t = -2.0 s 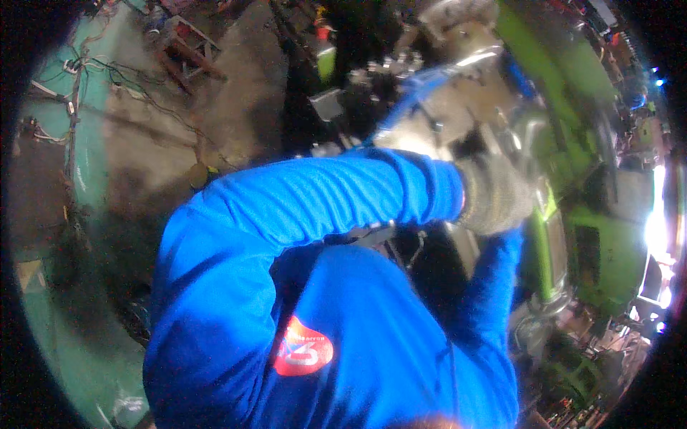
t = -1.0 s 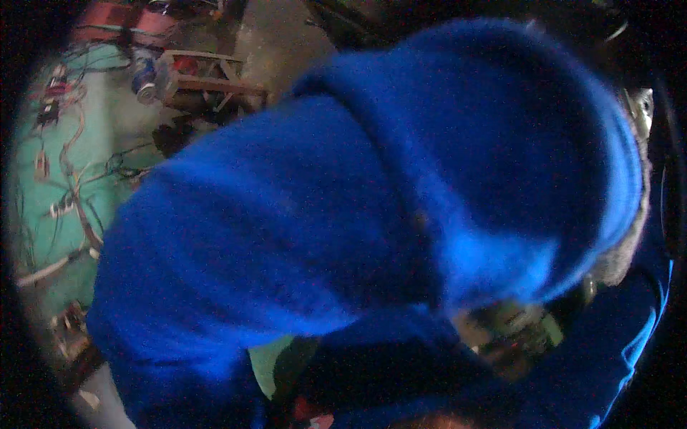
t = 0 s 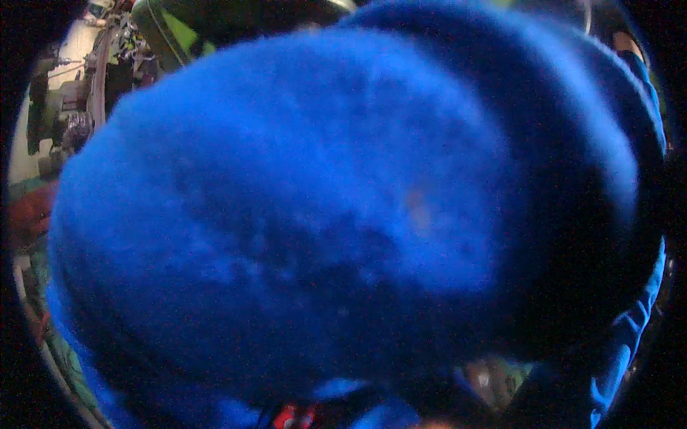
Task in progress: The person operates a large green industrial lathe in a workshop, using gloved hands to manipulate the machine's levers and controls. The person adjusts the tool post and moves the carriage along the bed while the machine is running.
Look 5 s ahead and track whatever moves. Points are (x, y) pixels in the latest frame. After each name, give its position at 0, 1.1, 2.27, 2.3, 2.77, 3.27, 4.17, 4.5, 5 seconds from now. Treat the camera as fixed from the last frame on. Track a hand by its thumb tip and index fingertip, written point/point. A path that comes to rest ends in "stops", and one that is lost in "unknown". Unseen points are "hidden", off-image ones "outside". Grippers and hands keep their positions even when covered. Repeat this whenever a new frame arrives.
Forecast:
round steel lathe chuck: hidden (588, 58) (560, 47) (560, 47) (575, 65) (523, 58) (603, 72) (605, 86) (605, 86)
left hand: (466, 224)/(459, 216) (420, 194)/(422, 186) (530, 182)/(523, 180) (541, 177)/(533, 178) (639, 94)/(637, 87) (585, 93)/(582, 88) unknown

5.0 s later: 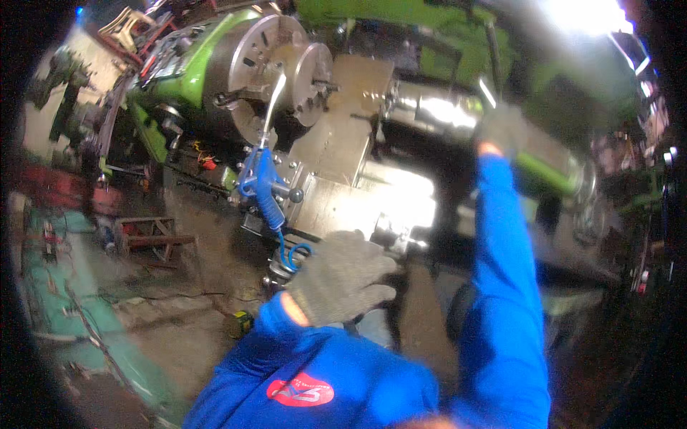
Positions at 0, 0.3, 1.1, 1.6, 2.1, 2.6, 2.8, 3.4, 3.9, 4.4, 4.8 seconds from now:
steel tap wrench: (389, 102) (389, 102) (401, 92) (400, 90) (393, 88) (388, 81) (390, 87) (399, 101) (406, 101) (407, 97) (400, 105)
left hand: (388, 293)/(389, 269) (411, 237)/(400, 207) (406, 216)/(397, 208) (399, 212)/(395, 214) (401, 216)/(397, 216) (397, 217)/(393, 221) (399, 211)/(395, 211) (400, 119)/(390, 124) (408, 108)/(398, 115) (389, 154)/(376, 156) (364, 195)/(352, 187)
right hand: (489, 110)/(497, 115) (495, 108)/(503, 113) (407, 96)/(410, 85) (417, 105)/(417, 90) (399, 95)/(409, 92) (397, 90)/(407, 77) (402, 87)/(416, 83) (484, 187)/(476, 187) (441, 129)/(446, 118) (410, 90)/(410, 86) (395, 86)/(407, 86)

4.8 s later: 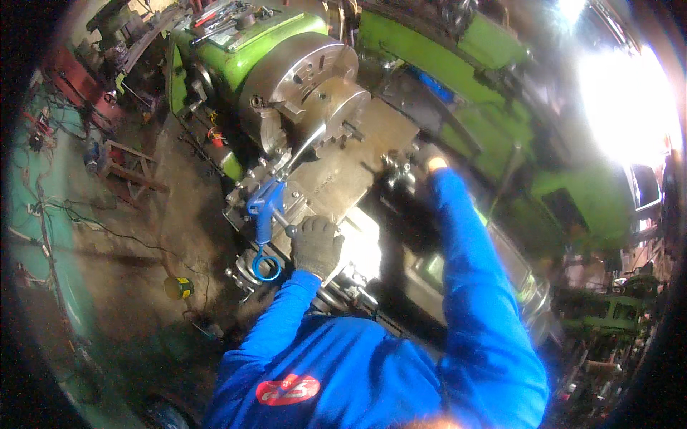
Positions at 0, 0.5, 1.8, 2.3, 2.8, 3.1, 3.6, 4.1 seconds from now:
steel tap wrench: (405, 169) (401, 167) (387, 172) (378, 175) (378, 175) (384, 174) (380, 175) (389, 172)
left hand: (341, 238)/(333, 226) (341, 238)/(333, 230) (337, 238)/(321, 229) (331, 238)/(324, 229) (331, 239)/(326, 231) (326, 237)/(322, 232) (333, 241)/(326, 234) (333, 239)/(324, 231)
right hand: (408, 151)/(419, 153) (411, 161)/(414, 155) (372, 189)/(369, 184) (355, 189)/(352, 188) (359, 201)/(355, 201) (359, 196)/(354, 195) (349, 188)/(350, 186) (365, 196)/(366, 188)

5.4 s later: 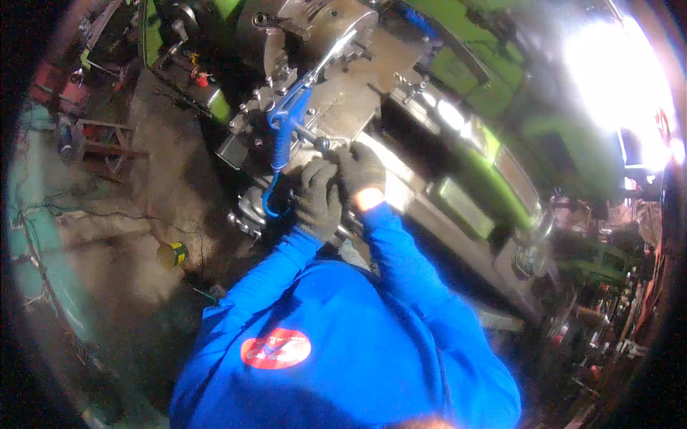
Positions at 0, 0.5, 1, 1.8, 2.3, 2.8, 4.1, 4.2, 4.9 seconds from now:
steel tap wrench: (414, 91) (414, 91) (404, 93) (391, 94) (405, 100) (407, 98) (389, 91) (385, 90) (393, 95)
L-shaped hex key: (338, 140) (325, 165) stops
left hand: (334, 185)/(333, 167) (330, 192)/(323, 169) (396, 133)/(393, 131) (392, 122)/(388, 113) (404, 113)/(404, 109) (404, 117)/(404, 114) (385, 122)/(378, 117) stops
right hand: (339, 148)/(347, 152) (429, 152)/(435, 148) (512, 157)/(516, 162) (514, 159)/(514, 166) (517, 165)/(518, 169) (517, 164)/(519, 168) (512, 156)/(510, 165) stops

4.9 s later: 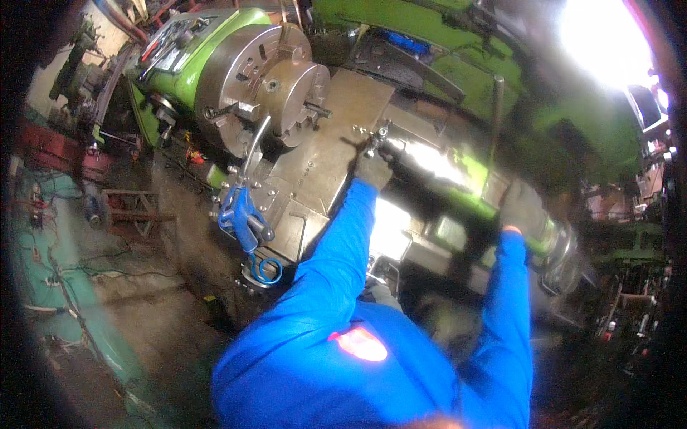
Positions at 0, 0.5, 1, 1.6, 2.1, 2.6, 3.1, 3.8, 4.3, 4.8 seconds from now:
steel tap wrench: (379, 137) (383, 132) (396, 135) (388, 133) stops
left hand: (380, 160)/(378, 158) (386, 156)/(384, 152) (391, 159)/(386, 153) (385, 149)/(386, 152) (386, 152)/(382, 142) (372, 134)/(366, 125) (363, 126)/(360, 119) (360, 132)/(355, 115) (367, 132)/(367, 118) (367, 128)/(369, 123)

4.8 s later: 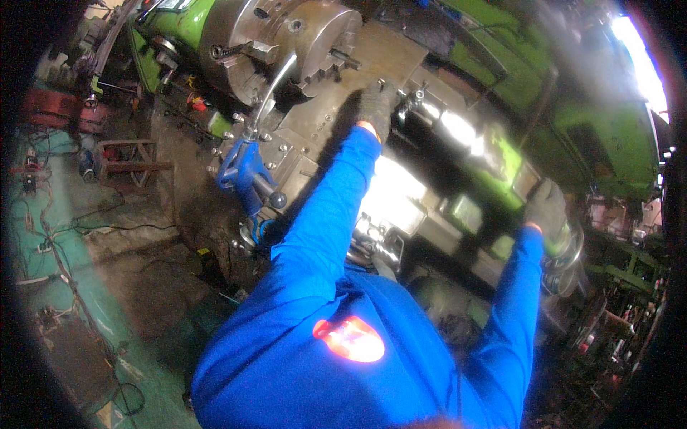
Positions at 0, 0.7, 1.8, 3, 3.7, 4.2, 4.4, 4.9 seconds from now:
small steel threading tap: (391, 87) (394, 86) (381, 211) (337, 267) (328, 265) (342, 264) (346, 266) (354, 269)
left hand: (395, 90)/(398, 85) (390, 80)/(394, 82) (372, 245)/(386, 214) (335, 284)/(350, 268) (323, 267)/(335, 257) (326, 260)/(340, 247) (340, 274)/(342, 262) (349, 269)/(359, 254)
right hand: (547, 181)/(550, 183) (548, 183)/(550, 185) (542, 171)/(541, 175) (540, 163)/(550, 160) (351, 290)/(350, 277) (362, 300)/(362, 287) (367, 292)/(366, 280) (377, 285)/(370, 280)

